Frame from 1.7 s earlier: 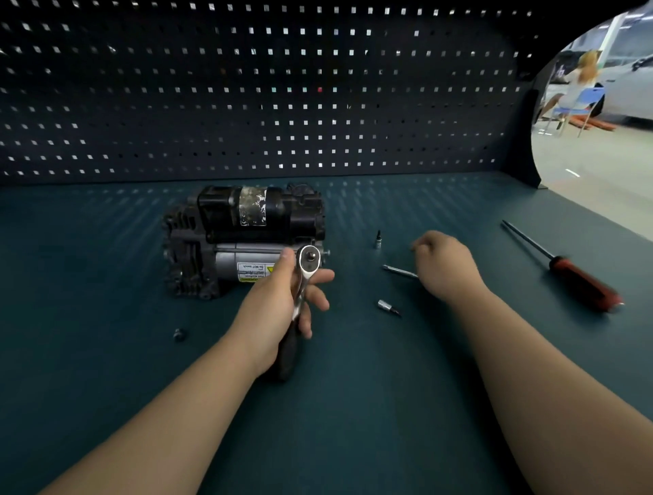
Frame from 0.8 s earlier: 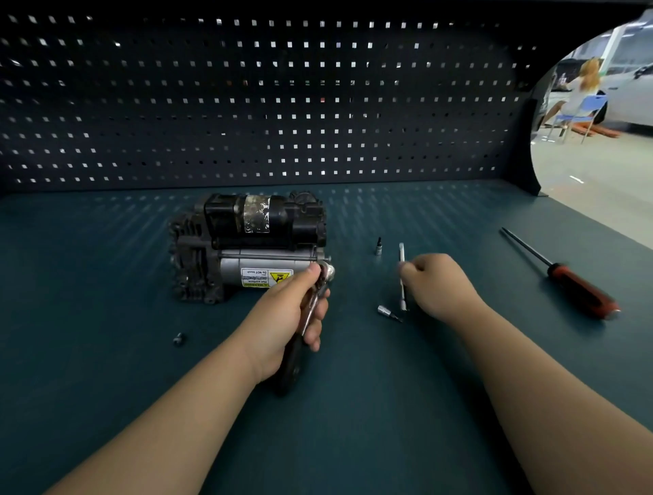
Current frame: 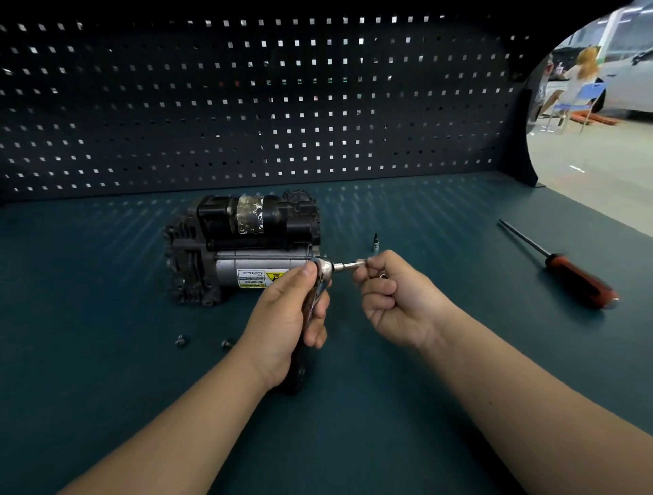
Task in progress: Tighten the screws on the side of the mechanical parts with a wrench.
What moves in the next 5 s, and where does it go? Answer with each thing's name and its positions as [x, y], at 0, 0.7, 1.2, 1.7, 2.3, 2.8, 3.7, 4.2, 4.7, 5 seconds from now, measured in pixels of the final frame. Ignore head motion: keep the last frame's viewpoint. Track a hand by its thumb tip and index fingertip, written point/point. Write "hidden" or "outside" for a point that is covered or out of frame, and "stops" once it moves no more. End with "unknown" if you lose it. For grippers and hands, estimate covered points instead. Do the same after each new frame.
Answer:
ratchet wrench with black handle: [307, 325] [275, 333] [271, 336] [278, 341] [372, 236] [416, 227] [426, 213] [421, 220] [412, 242] [408, 247]
chrome extension bar: [356, 264] [337, 265] [336, 264] [336, 268] [350, 225] [371, 263] [380, 257] [379, 264] stops
small chrome bit socket: [383, 275] [371, 263] [370, 264] [369, 267] [348, 264] [333, 261] [345, 259] stops
left hand: [316, 266]/[333, 290] [304, 261]/[314, 262] [297, 267]/[307, 266] [309, 263]/[310, 273] [339, 193]/[330, 151] [325, 286]/[313, 292] [302, 184]/[279, 185] [317, 192]/[293, 184] [327, 215]/[327, 198] [324, 275]/[310, 261]
right hand: [360, 263]/[367, 265] [371, 263]/[362, 259] [368, 250]/[365, 261] [363, 255]/[358, 266] [351, 233]/[375, 236] [397, 256]/[396, 255] [405, 245]/[407, 242] [398, 265]/[397, 259] [400, 249]/[400, 265] [406, 246]/[414, 262]

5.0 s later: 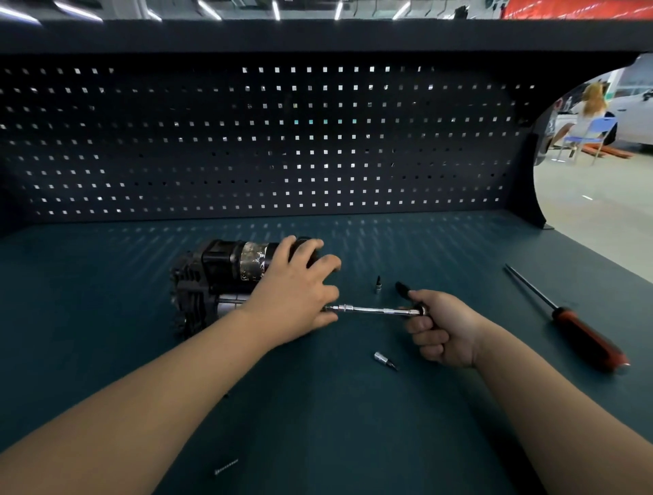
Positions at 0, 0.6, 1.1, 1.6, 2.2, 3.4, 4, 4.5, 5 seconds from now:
ratchet wrench with black handle: [409, 295] [460, 317] [432, 268] [442, 274] [460, 314] [418, 296] [455, 309] [422, 284] [452, 290]
left hand: [323, 321]/[311, 306] [326, 313]/[311, 307] [331, 309]/[315, 305] [332, 311]/[317, 302] [333, 310]/[317, 306] [336, 317]/[318, 310] [335, 316]/[316, 310] [342, 315]/[316, 308] [341, 316]/[316, 309]
right hand: [407, 294]/[415, 312] [413, 324]/[403, 298] [417, 299]/[416, 316] [418, 309]/[413, 319] [418, 321]/[410, 296] [421, 292]/[418, 320] [416, 323]/[413, 309] [416, 299]/[413, 322] [418, 317]/[413, 304]

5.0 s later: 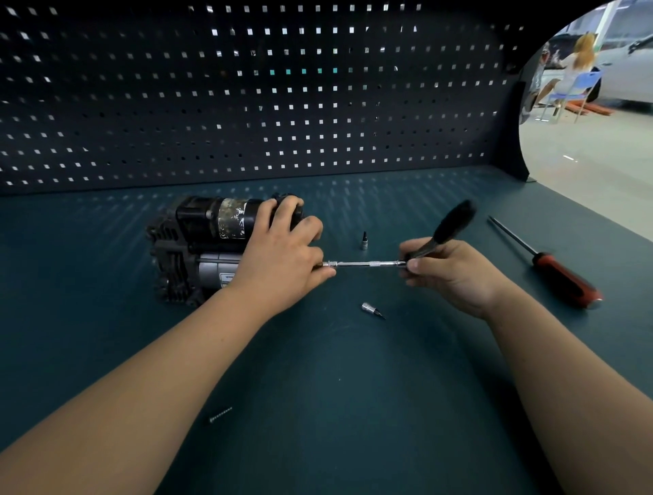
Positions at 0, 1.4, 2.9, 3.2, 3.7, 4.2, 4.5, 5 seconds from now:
ratchet wrench with black handle: [438, 238] [441, 266] [441, 254] [413, 219] [437, 252] [407, 227] [439, 254] [407, 236]
chrome extension bar: [368, 264] [367, 263] [365, 253] [369, 253] [369, 251] [369, 254] [369, 249] [369, 256]
left hand: [328, 269]/[303, 264] [318, 271]/[304, 268] [315, 254]/[308, 254] [317, 255]/[307, 246] [315, 255]/[307, 251] stops
right hand: [404, 267]/[399, 254] [401, 278]/[397, 260] [399, 264]/[393, 245] [407, 233]/[409, 258] [401, 260]/[402, 247] [409, 236]/[404, 259] [403, 261]/[403, 245] [404, 243]/[404, 266]

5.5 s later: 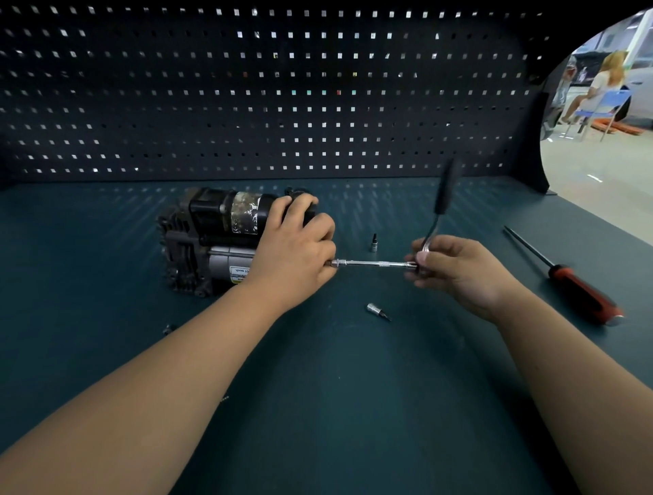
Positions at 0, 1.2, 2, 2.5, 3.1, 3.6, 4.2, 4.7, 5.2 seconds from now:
ratchet wrench with black handle: [438, 214] [434, 208] [440, 215] [430, 232] [443, 227] [448, 271] [438, 228] [434, 229] [453, 281]
left hand: [326, 256]/[319, 257] [344, 259]/[328, 253] [342, 260]/[326, 254] [342, 264]/[323, 257] [339, 265]/[322, 255] [330, 267]/[334, 225] [324, 268]/[291, 191] stops
right hand: [414, 254]/[412, 254] [418, 249]/[409, 247] [415, 257]/[412, 255] [419, 246]/[417, 274] [412, 262]/[414, 263] [411, 277]/[411, 258] [412, 270]/[409, 272] [414, 259]/[408, 279] [408, 286]/[401, 261]

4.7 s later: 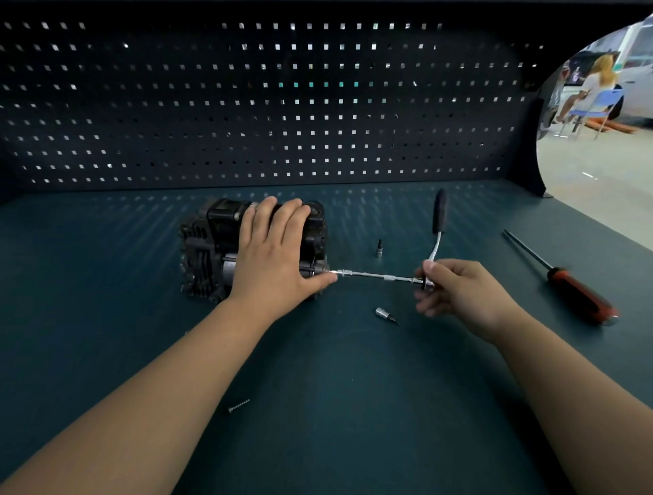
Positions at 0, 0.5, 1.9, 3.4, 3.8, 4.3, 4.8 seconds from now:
ratchet wrench with black handle: [439, 237] [457, 286] [447, 255] [453, 289] [451, 273] [453, 279] [434, 361]
chrome extension bar: [385, 277] [382, 274] [380, 289] stops
small chrome bit socket: [344, 272] [343, 271] [341, 278] [338, 281] stops
left hand: [336, 272]/[300, 205] [335, 272]/[300, 205] [332, 276]/[296, 207] [323, 280]/[297, 208] stops
right hand: [420, 266]/[415, 284] [415, 291]/[407, 267] [408, 284]/[399, 300] [394, 279]/[397, 300] [394, 282]/[386, 301] [390, 283]/[383, 308] [396, 305]/[390, 292]

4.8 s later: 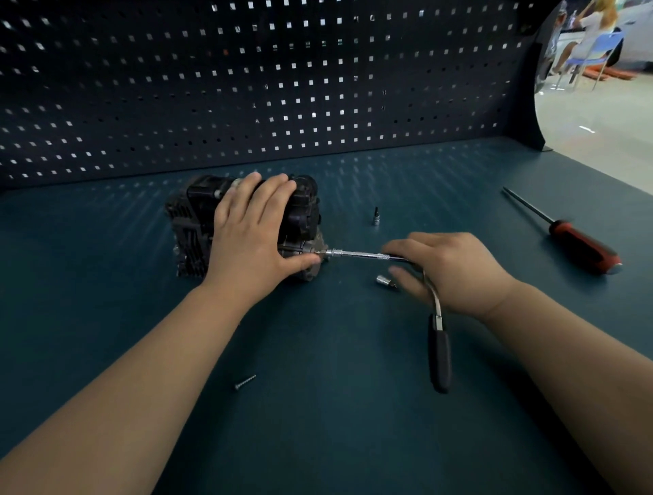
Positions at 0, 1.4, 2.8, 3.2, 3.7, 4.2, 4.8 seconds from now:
ratchet wrench with black handle: [438, 322] [454, 240] [450, 276] [471, 223] [458, 247] [465, 235] [455, 241]
chrome extension bar: [374, 255] [373, 260] [373, 250] [385, 239] [385, 255] [395, 259] [391, 262]
small chrome bit socket: [334, 252] [332, 253] [332, 243] [345, 224] [348, 256] [359, 258] [357, 263]
black and silver compressor assembly: [246, 228] [246, 227] [248, 222] [270, 232] [266, 228] [268, 223] [266, 222]
left hand: [317, 253]/[284, 179] [317, 252]/[287, 180] [318, 242]/[288, 172] [304, 212]/[306, 215] [297, 198]/[301, 220] [312, 221]/[311, 196] [315, 221]/[313, 195]
right hand: [396, 271]/[389, 258] [387, 245]/[372, 267] [387, 260]/[381, 261] [410, 224]/[386, 253] [404, 261]/[397, 262] [420, 263]/[408, 263] [415, 263]/[403, 265]

